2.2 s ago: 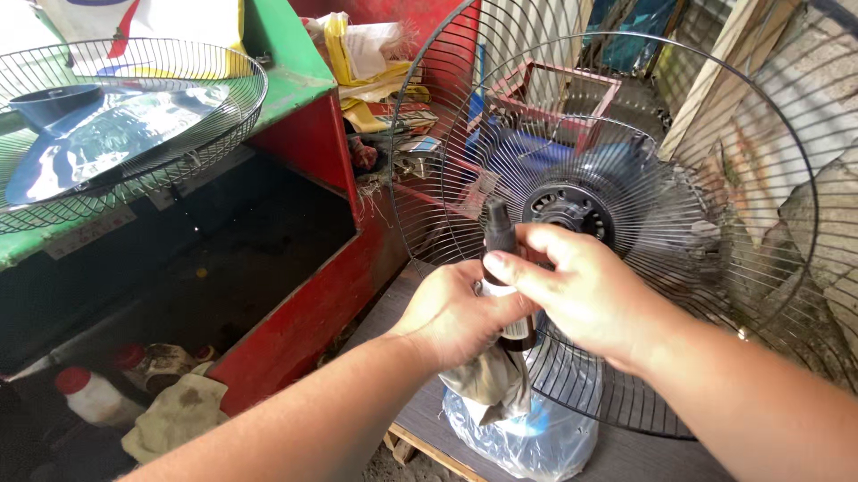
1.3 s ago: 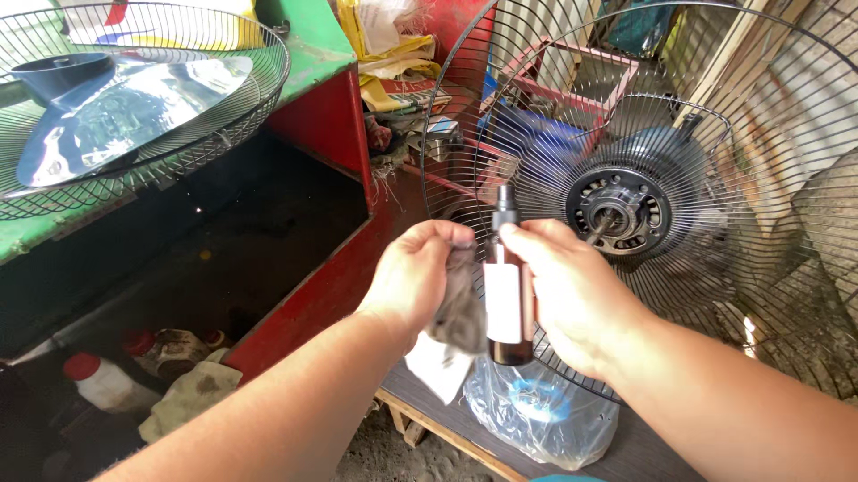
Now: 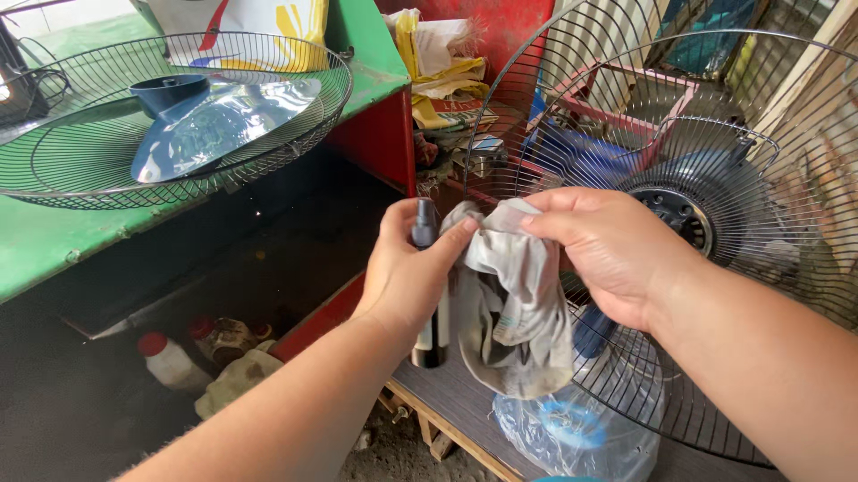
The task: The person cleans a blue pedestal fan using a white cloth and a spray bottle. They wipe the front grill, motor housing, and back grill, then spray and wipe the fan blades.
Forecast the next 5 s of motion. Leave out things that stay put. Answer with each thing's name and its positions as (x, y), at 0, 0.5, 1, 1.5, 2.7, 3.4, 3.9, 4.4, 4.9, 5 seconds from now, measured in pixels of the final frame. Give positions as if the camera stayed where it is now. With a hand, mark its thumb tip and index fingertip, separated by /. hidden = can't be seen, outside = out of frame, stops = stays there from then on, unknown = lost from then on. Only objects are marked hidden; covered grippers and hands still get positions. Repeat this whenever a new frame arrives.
brown spray bottle with white label: (429, 295) (436, 270) (427, 241) (433, 213) (423, 221) (423, 237) (432, 199) (442, 179) stops
white cloth: (513, 297) (499, 291) (510, 248) (498, 175) (512, 361) (474, 227) (541, 115) (496, 205) (521, 130) (540, 107)
left hand: (471, 224)/(428, 201) (469, 208)/(465, 205) (458, 186)/(455, 189) (465, 181)/(480, 158) (455, 194)/(469, 185) (455, 213)/(473, 201) (463, 166)/(475, 123) (473, 141)/(503, 98) (466, 144)/(492, 101) (467, 142)/(493, 103)
right hand: (526, 218)/(511, 216) (508, 228)/(498, 240) (557, 148)/(537, 153) (475, 193)/(517, 136) (503, 332)/(515, 326) (475, 204)/(487, 165) (595, 70)/(633, 33) (489, 176)/(491, 142) (554, 79)/(568, 46) (596, 52)/(621, 12)

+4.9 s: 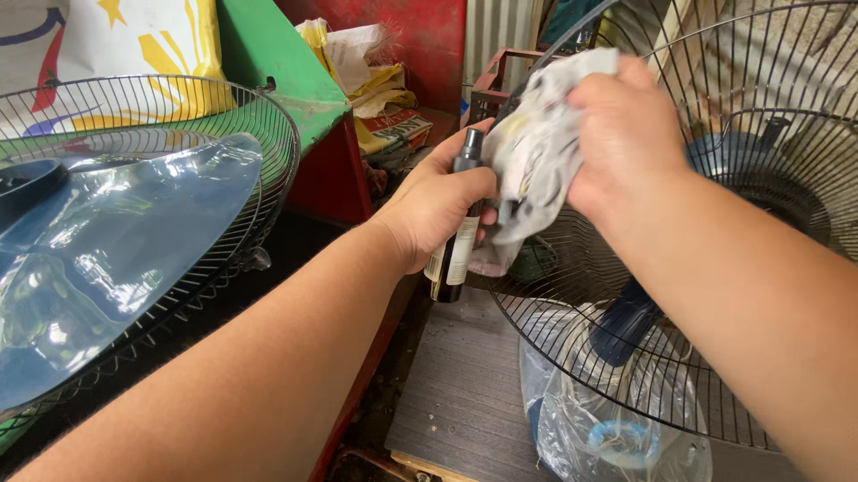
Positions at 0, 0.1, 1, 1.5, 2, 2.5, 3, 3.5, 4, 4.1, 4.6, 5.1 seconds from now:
brown spray bottle with white label: (456, 230) (455, 227) (447, 224) (508, 101) (623, 41) (603, 42) (752, 268) outside outside outside outside outside
white cloth: (539, 154) (560, 126) (525, 135) (631, 134) (650, 94) (835, 162) (841, 309) (769, 288) (856, 96) outside outside outside
left hand: (491, 185)/(497, 126) (493, 183)/(500, 128) (487, 177)/(484, 115) (543, 103)/outside (646, 69)/outside (638, 61)/outside (784, 144)/(825, 149) (779, 86)/(811, 100) outside outside outside outside
right hand: (573, 93)/(581, 54) (625, 57)/(649, 9) (549, 81)/(559, 50) (697, 50)/(721, 19) outside outside (823, 162)/(823, 134) outside outside outside outside outside

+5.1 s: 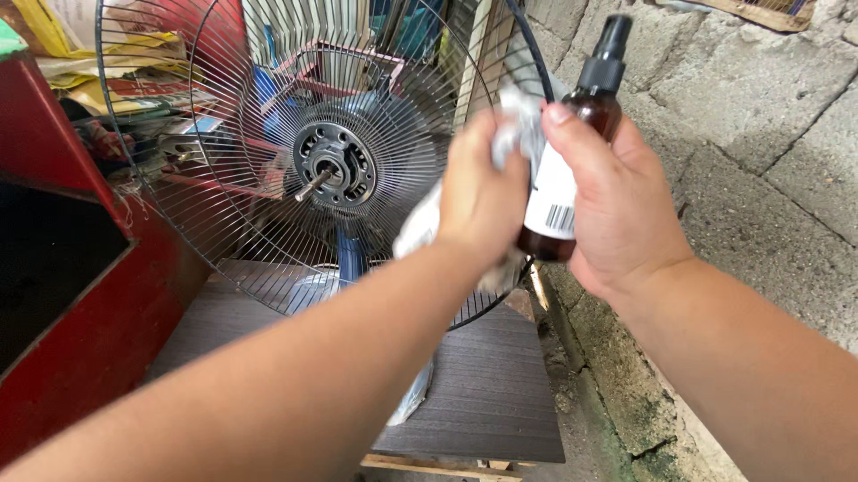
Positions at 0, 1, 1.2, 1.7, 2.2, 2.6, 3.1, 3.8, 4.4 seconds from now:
brown spray bottle with white label: (570, 154) (566, 187) (569, 188) (566, 187) (566, 182) (559, 181) (560, 175) (565, 169) (576, 171)
white cloth: (483, 194) (469, 266) (422, 296) (339, 313) (321, 304) (483, 318) (511, 158) (356, 234) (322, 243)
left hand: (520, 145)/(510, 109) (494, 255)/(515, 228) (463, 292)/(481, 276) (334, 271)/(302, 271) (372, 297)/(378, 281) (502, 264)/(507, 241) (501, 92)/(497, 61) (404, 188)/(389, 170) (335, 195)/(316, 192)
right hand: (558, 112)/(550, 118) (563, 147)/(551, 144) (562, 143)/(553, 140) (550, 149)/(547, 151) (551, 142)/(553, 139) (551, 140)/(547, 140) (559, 129)/(533, 138) (562, 125)/(552, 122) (569, 126)/(562, 123)

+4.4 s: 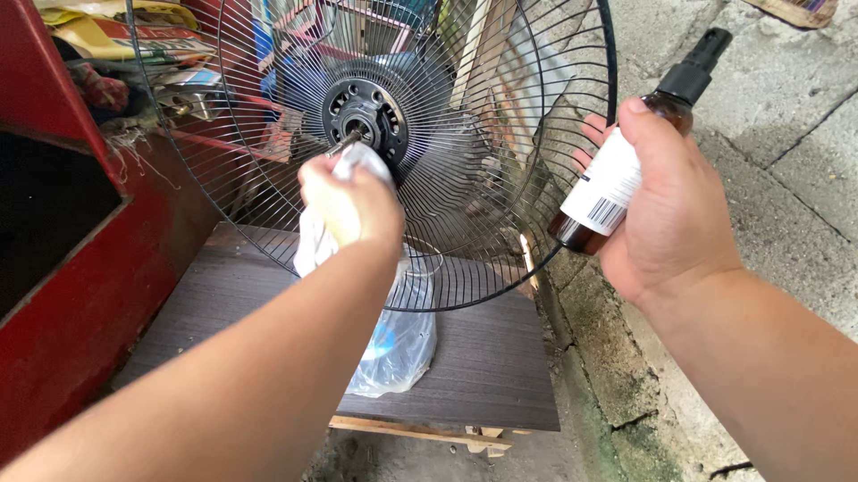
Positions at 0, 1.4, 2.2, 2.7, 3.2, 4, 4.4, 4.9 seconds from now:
brown spray bottle with white label: (630, 157) (524, 127) (432, 224) (351, 256) (301, 208) (337, 235) (338, 229) (337, 224)
white cloth: (335, 214) (309, 195) (340, 287) (337, 300) (374, 274) (445, 213) (454, 207) (408, 256)
left hand: (352, 165)/(332, 160) (290, 126)/(274, 115) (343, 227)/(354, 232) (349, 196)/(393, 208) (296, 137)/(321, 174) (347, 172)/(380, 186) (357, 173)/(384, 199) (358, 172)/(383, 192)
right hand: (637, 108)/(616, 104) (470, 143)/(513, 115) (422, 192)/(419, 204) (396, 216)/(385, 201) (404, 234)/(394, 247) (426, 158)/(397, 128) (456, 145)/(436, 111) (420, 229)/(420, 178)

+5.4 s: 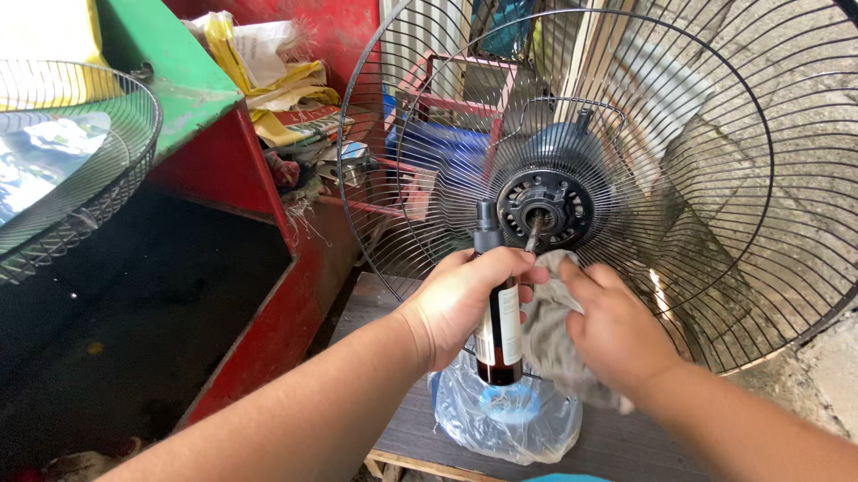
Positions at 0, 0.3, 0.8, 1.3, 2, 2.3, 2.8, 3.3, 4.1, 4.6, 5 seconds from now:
brown spray bottle with white label: (496, 303) (496, 302) (492, 302) (488, 298) (491, 299) (494, 302) (492, 301) (487, 307) (505, 351) (460, 358) (437, 348)
white cloth: (556, 328) (569, 264) (566, 286) (539, 348) (554, 349) (586, 297) (611, 267) (613, 309) (558, 364) (497, 436) (465, 432)
left hand: (524, 254)/(538, 263) (523, 255)/(535, 262) (522, 262)/(534, 251) (528, 263)/(538, 276) (529, 265)/(535, 264) (530, 270)/(541, 260) (529, 265)/(540, 251) (526, 274)/(532, 256) (549, 317)/(560, 322) (452, 277)/(478, 294) (386, 246)/(449, 298)
right hand: (575, 307)/(561, 256) (588, 264)/(589, 193) (589, 290)/(609, 217) (539, 313)/(539, 280) (571, 331)/(560, 267) (612, 268)/(599, 206) (584, 209)/(518, 190) (621, 254)/(590, 204) (557, 274)/(529, 279) (447, 347)/(430, 289) (430, 364)/(394, 298)

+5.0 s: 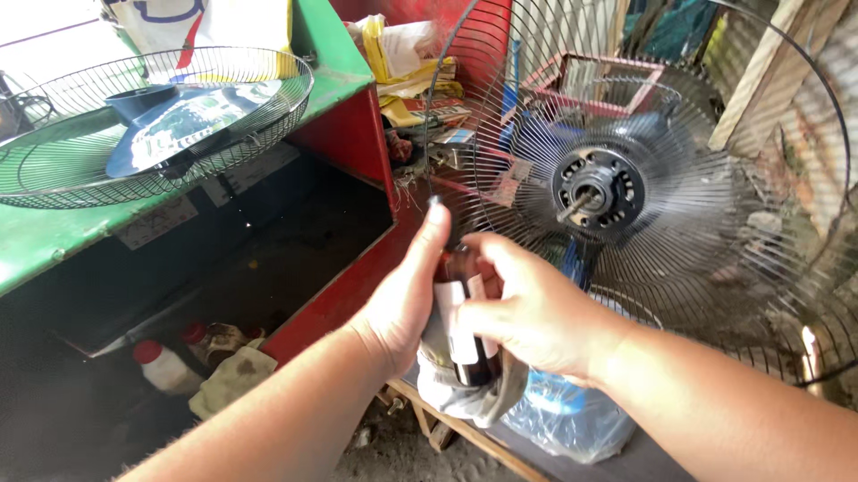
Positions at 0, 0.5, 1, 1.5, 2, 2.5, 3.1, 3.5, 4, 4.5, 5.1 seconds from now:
brown spray bottle with white label: (461, 305) (367, 158) (333, 93) (333, 97) (332, 91) (420, 26) (395, 367) (435, 411) (440, 342) (479, 375) (439, 383)
white cloth: (469, 382) (374, 313) (357, 328) (337, 270) (327, 261) (297, 261) (276, 360) (277, 456) outside outside outside
blue three-blade fan propeller: (168, 120) (168, 120) (168, 120) (161, 115) (172, 104) outside (88, 212) (89, 327) (117, 452) (144, 420) (164, 427)
left hand: (438, 214)/(487, 271) (330, 242)/(332, 246) (341, 249)/(351, 247) (264, 155)/(310, 184) (258, 137)/(303, 178) (200, 116)/(226, 142) (77, 40)/(266, 131) (54, 272)/(189, 279) (135, 394)/(265, 361) (169, 383)/(254, 368) (188, 385)/(275, 373)
right hand: (447, 310)/(437, 257) (334, 114)/(336, 140) (297, 52)/(306, 69) (296, 58)/(310, 74) (301, 30)/(309, 53) outside (409, 370)/(355, 290) (402, 460)/(390, 388) (388, 269)/(363, 229) (375, 366)/(366, 298) (335, 383)/(320, 322)

